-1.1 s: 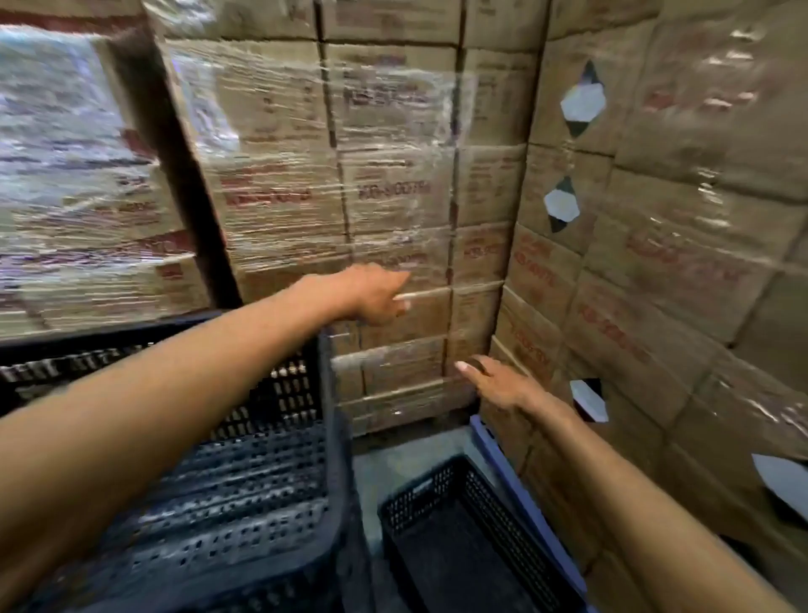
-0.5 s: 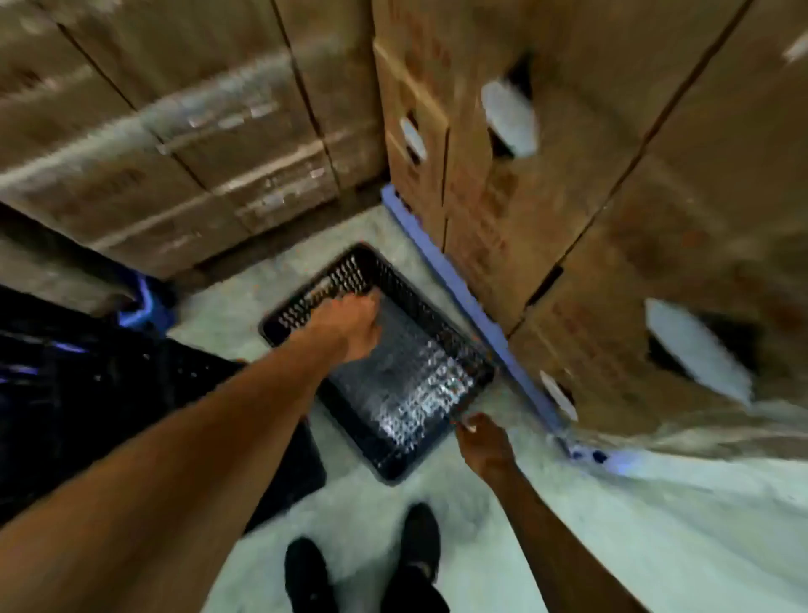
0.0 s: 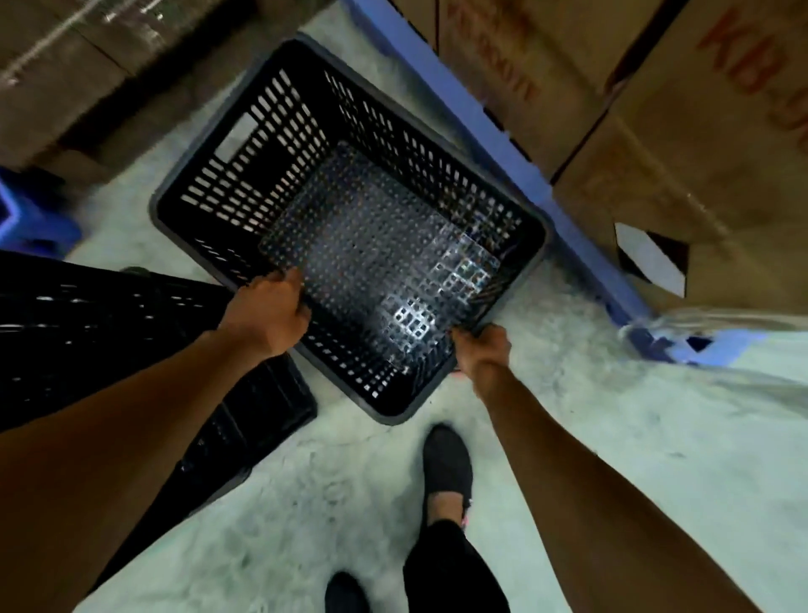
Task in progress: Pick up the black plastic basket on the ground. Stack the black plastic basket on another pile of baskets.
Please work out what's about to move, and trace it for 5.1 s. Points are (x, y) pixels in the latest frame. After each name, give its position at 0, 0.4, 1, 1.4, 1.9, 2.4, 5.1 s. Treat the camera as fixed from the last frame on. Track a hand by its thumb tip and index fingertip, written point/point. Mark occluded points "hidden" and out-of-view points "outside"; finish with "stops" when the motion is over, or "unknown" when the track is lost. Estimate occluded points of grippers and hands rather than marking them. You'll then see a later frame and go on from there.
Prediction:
black perforated plastic basket: (360, 240) (405, 296) (529, 506) outside hidden hidden hidden
left hand: (304, 306)/(296, 278) (318, 307)/(304, 279) (425, 355)/(415, 341) (449, 472)/(433, 449) unknown
right hand: (453, 331)/(467, 338) (512, 387)/(518, 384) outside outside unknown

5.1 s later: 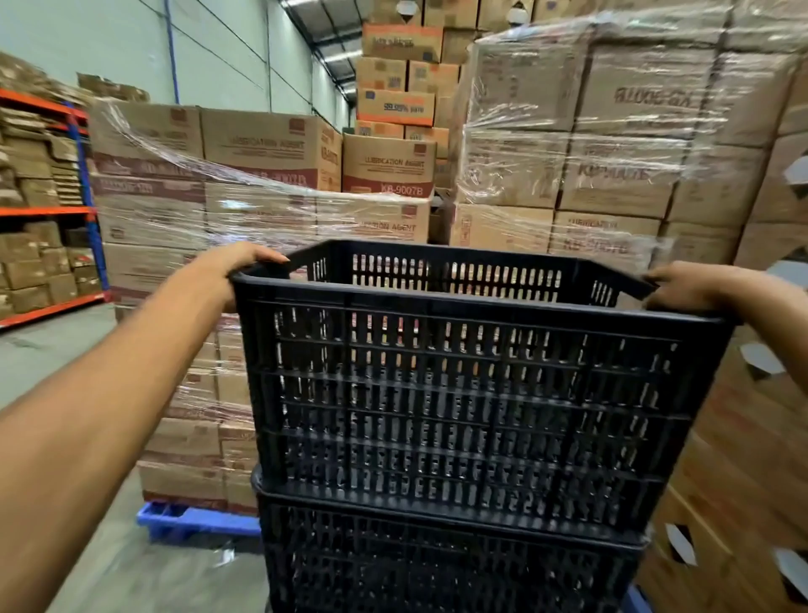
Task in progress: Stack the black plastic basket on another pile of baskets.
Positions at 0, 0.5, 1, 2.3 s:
black perforated plastic basket: (465, 386) (444, 374) (454, 381) (449, 339)
right hand: (642, 300)/(638, 287) (652, 288)/(635, 279) (666, 292)/(650, 283) (572, 275)/(584, 259)

